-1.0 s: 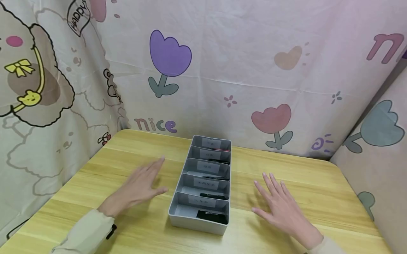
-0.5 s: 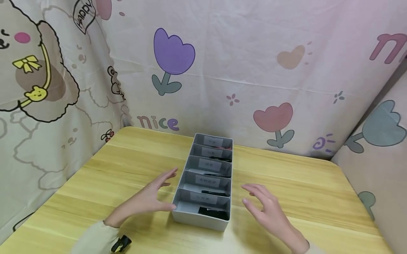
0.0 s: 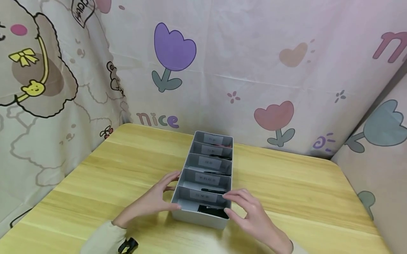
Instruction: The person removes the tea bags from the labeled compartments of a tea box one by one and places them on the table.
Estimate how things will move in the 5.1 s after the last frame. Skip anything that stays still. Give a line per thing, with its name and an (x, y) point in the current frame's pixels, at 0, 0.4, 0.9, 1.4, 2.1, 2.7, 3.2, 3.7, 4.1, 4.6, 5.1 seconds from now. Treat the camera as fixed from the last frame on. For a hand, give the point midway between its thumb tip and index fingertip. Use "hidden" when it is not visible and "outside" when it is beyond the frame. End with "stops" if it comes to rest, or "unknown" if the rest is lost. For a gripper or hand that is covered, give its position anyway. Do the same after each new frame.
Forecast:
black tea packet with yellow label: (212, 211) (212, 211) (212, 211) (210, 211) (211, 213) (210, 209) (207, 190) (221, 178) (231, 172) (241, 169) (247, 171)
right hand: (220, 205) (213, 209) (209, 214) (208, 218) (211, 221) (212, 208) (208, 181) (226, 165) (236, 160) (245, 158) (251, 160)

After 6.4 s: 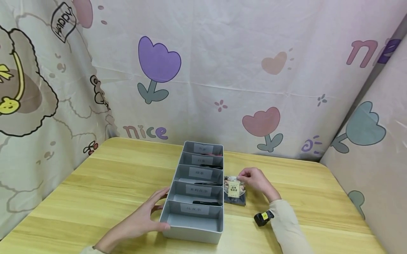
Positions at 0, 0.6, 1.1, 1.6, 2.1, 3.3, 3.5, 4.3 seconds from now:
right hand: (235, 180) (235, 179) (236, 177) (234, 172) (217, 189) (205, 208) stops

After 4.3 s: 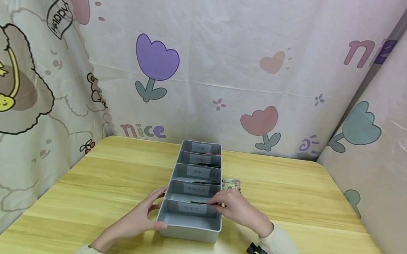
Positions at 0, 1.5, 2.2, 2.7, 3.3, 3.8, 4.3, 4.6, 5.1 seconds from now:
black floral tea packet with teal label: (203, 203) (206, 190) (220, 184) (224, 184) (239, 181) (248, 184) (254, 186) (255, 188) (255, 192)
right hand: (205, 208) (212, 184) (226, 172) (230, 171) (242, 169) (249, 171) (254, 173) (255, 175) (255, 182)

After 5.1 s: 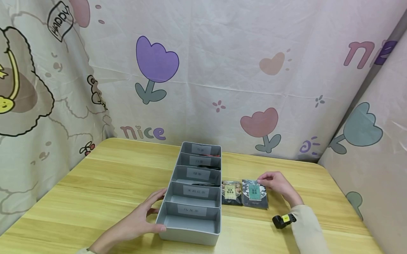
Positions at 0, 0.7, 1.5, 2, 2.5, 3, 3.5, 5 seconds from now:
right hand: (255, 183) (255, 185) (257, 182) (253, 177) (226, 183) (212, 188) stops

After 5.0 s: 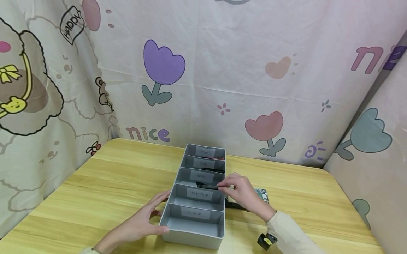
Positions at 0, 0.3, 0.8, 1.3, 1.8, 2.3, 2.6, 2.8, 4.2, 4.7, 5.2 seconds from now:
black tea packet with green label: (209, 186) (209, 185) (210, 183) (212, 186) (221, 186) (224, 187) (238, 183) (247, 183) (278, 198) (282, 200) (282, 202)
right hand: (214, 190) (215, 188) (217, 180) (218, 173) (226, 173) (228, 173) (243, 171) (251, 173) (281, 188) (285, 192) (285, 194)

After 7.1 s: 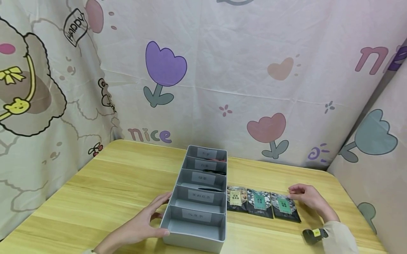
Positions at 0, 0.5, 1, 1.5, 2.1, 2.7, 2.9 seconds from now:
right hand: (288, 195) (282, 188) (245, 184) (222, 187) (212, 192) (213, 195) (214, 195)

